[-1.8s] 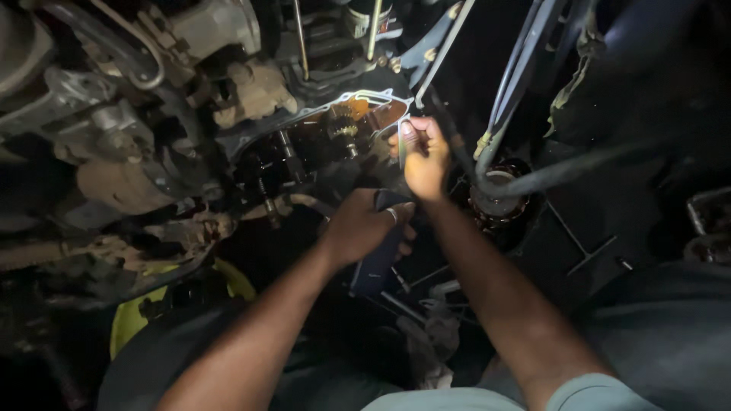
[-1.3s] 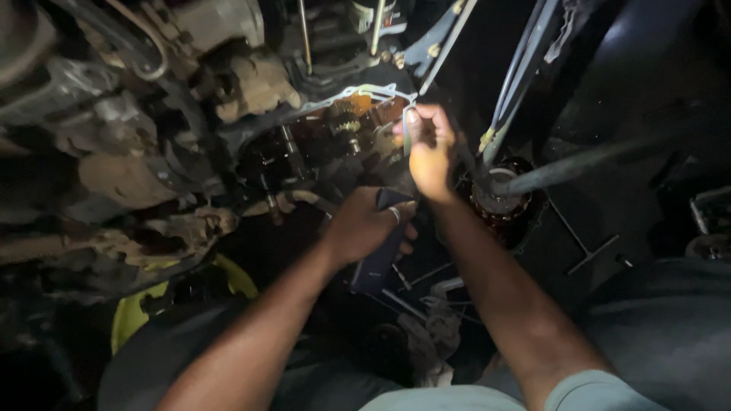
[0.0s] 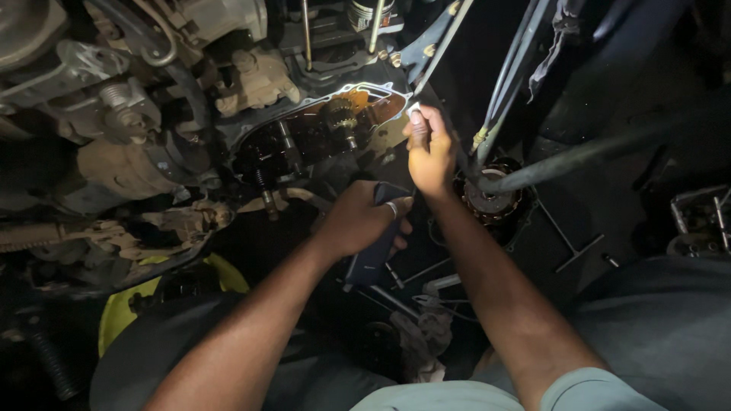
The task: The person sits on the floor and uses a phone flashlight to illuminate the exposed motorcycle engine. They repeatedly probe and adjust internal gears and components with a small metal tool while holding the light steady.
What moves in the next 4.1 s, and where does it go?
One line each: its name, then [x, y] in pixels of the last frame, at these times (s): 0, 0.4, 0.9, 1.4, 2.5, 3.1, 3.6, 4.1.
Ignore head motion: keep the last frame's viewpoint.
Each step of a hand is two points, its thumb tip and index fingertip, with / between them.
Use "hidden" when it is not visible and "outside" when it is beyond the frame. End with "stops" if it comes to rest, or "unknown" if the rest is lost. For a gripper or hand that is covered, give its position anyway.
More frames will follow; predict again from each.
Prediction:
dark blue smartphone: [376, 239] [375, 238] [376, 239] [372, 241] hidden hidden [394, 202] [391, 254]
small metal scraper blade: [412, 110] [408, 108] [408, 102] [412, 113] hidden hidden hidden [395, 139]
left hand: [407, 202]/[407, 210] [408, 204]/[408, 214] [409, 204]/[407, 218] [405, 208]/[404, 221] [422, 167]/[408, 139] unknown
right hand: [414, 110]/[411, 106] [409, 108]/[408, 98] [408, 97]/[407, 88] [413, 109]/[412, 98] unknown

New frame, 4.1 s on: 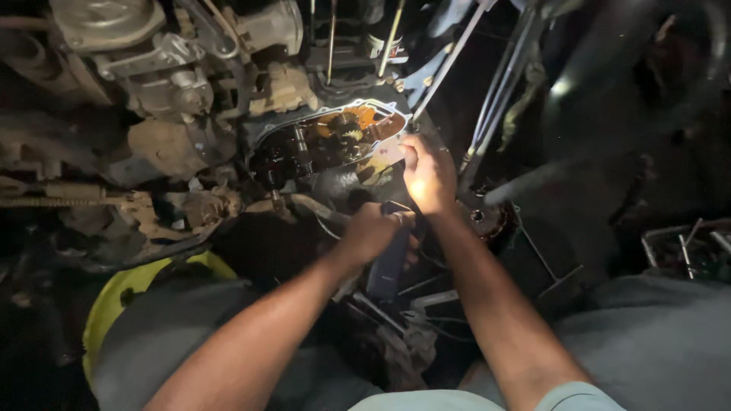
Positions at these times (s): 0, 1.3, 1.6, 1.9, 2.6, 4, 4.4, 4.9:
dark blue smartphone: [391, 252] [358, 242] [356, 244] [355, 244] [339, 246] stops
small metal scraper blade: [402, 143] [378, 149] [376, 151] [374, 155] [350, 164] [349, 167] stops
left hand: [410, 216]/[412, 226] [373, 206]/[380, 216] [371, 207]/[378, 214] [371, 206]/[375, 215] [348, 211]/[358, 216] [355, 208]/[358, 220] [348, 208]/[355, 214] [349, 209]/[354, 217]
right hand: [402, 140]/[402, 134] [381, 148]/[378, 143] [382, 149]/[376, 141] [377, 150]/[373, 143] [348, 162]/[351, 160] [348, 166]/[351, 163] [353, 170]/[358, 169] [345, 169]/[346, 166]

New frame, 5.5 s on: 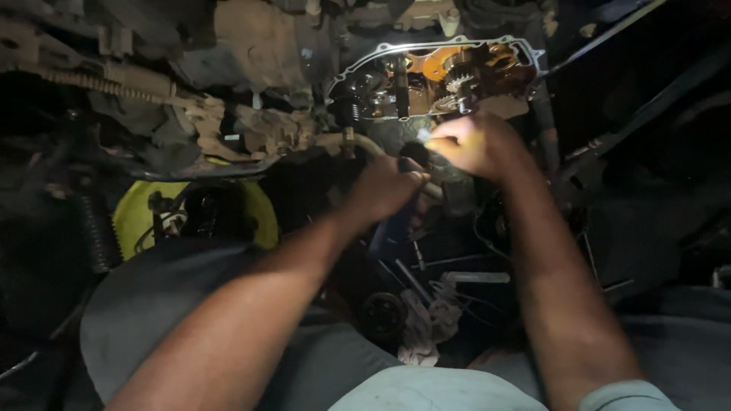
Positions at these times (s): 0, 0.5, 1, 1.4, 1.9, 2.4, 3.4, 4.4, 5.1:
dark blue smartphone: [395, 213] [366, 219] [350, 198] [335, 222] stops
small metal scraper blade: [424, 136] [385, 125] [382, 134] [337, 111] [322, 107] [320, 107] [326, 104] [323, 107] [329, 104]
left hand: [425, 176]/[424, 188] [390, 174]/[393, 183] [363, 152]/[373, 160] [343, 167]/[358, 172] [344, 168]/[358, 173] [346, 170]/[359, 180] [353, 174]/[364, 182] [357, 174]/[368, 177] [350, 179]/[360, 188]
right hand: [428, 142]/[428, 137] [386, 127]/[390, 125] [388, 141]/[394, 138] [352, 111]/[353, 100] [340, 109]/[334, 102] [340, 117]/[332, 106] [342, 109]/[339, 104] [341, 111]/[337, 108] [346, 109]/[340, 102]

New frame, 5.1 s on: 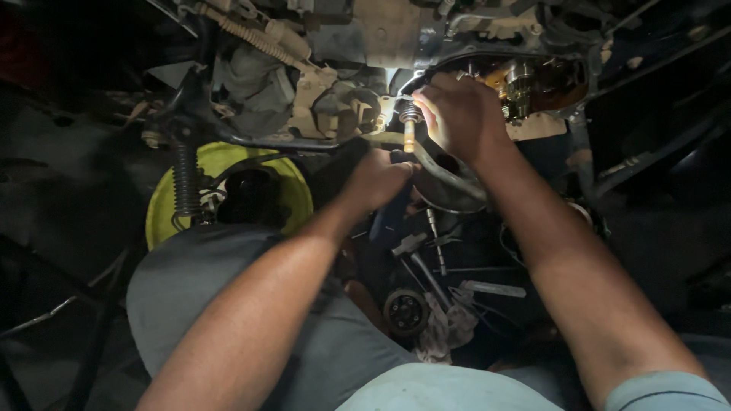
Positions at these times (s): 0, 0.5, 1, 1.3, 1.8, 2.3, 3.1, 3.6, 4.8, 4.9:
dark blue smartphone: [393, 205] [395, 203] [400, 203] [399, 202] [402, 204] [400, 203] [397, 201] [403, 217] [420, 210] [423, 209]
small metal scraper blade: [407, 97] [401, 98] [400, 98] [418, 80] [439, 70] [428, 74] [440, 76] [426, 135] [423, 130] [422, 129]
left hand: [414, 166]/[420, 176] [421, 164]/[423, 173] [422, 165]/[425, 176] [423, 163]/[424, 176] [429, 166]/[429, 177] [426, 166]/[428, 177] [421, 164]/[419, 173] [425, 182]/[433, 190] [441, 177]/[440, 185] [442, 174]/[441, 181]
right hand: [421, 103]/[418, 96] [420, 108]/[416, 99] [414, 110]/[412, 101] [432, 90]/[430, 84] [452, 75]/[453, 70] [439, 80]/[437, 76] [455, 100]/[457, 92] [435, 136]/[435, 131] [427, 141]/[427, 135] [422, 141]/[422, 132]

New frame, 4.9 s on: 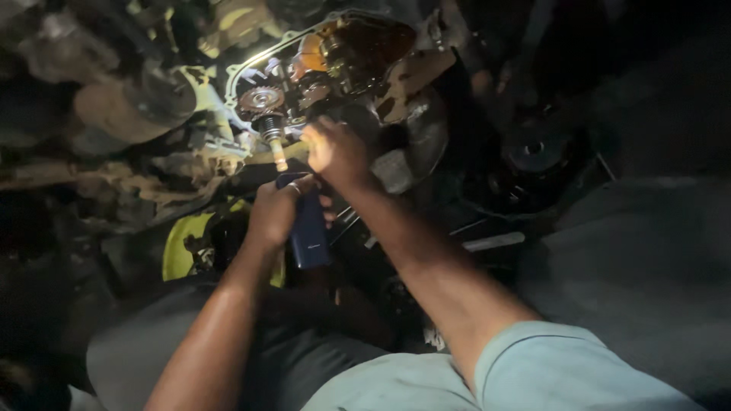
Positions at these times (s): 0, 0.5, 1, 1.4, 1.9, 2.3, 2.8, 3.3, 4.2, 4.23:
dark blue smartphone: [306, 220] [293, 226] [291, 228] [293, 224] [280, 228] [284, 232] [288, 181] [303, 242] [333, 216] [331, 216]
small metal scraper blade: [298, 133] [289, 131] hidden hidden hidden hidden hidden hidden [352, 104] [354, 103]
left hand: [308, 180]/[319, 184] [296, 186]/[305, 194] [296, 188]/[305, 196] [300, 183]/[311, 190] [284, 187]/[296, 190] [285, 182]/[290, 182] [290, 187]/[299, 194] [303, 197]/[314, 195] [343, 173]/[358, 180] [342, 174]/[356, 181]
right hand: [310, 142]/[305, 134] [304, 141]/[303, 135] [298, 147]/[294, 139] [298, 148]/[294, 135] [297, 140]/[296, 135] [280, 135]/[294, 134] [271, 137]/[280, 139] [318, 149]/[317, 144] [365, 104]/[369, 100] [366, 104]/[370, 100]

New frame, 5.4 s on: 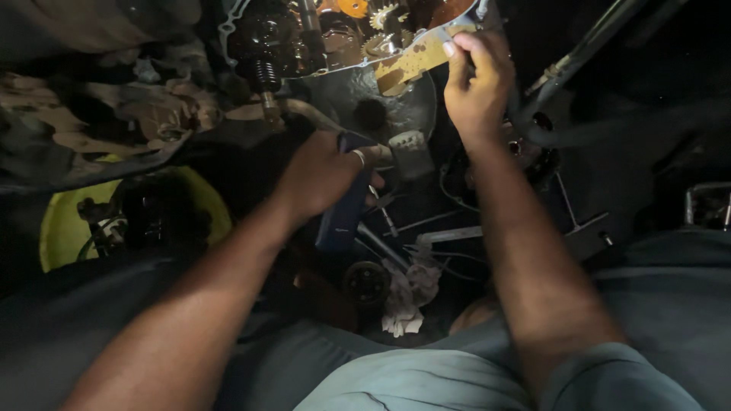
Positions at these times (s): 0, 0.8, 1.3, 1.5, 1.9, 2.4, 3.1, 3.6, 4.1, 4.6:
dark blue smartphone: [346, 196] [355, 197] [423, 218] [420, 185] [464, 224] [396, 130] [366, 93] [371, 91] [375, 90] [379, 86]
small metal scraper blade: [444, 37] [471, 25] [454, 30] hidden hidden hidden hidden outside outside outside
left hand: [378, 153]/[381, 156] [391, 153]/[398, 157] [474, 159]/[471, 162] [465, 119]/[469, 134] [522, 116]/[521, 130] [429, 26]/[440, 53] outside/[418, 15] outside/[426, 6] outside/[426, 4] outside/[430, 11]
right hand: [447, 43]/[453, 41] [477, 36]/[477, 23] [473, 34]/[471, 26] [477, 27]/[479, 20] outside outside outside outside outside outside

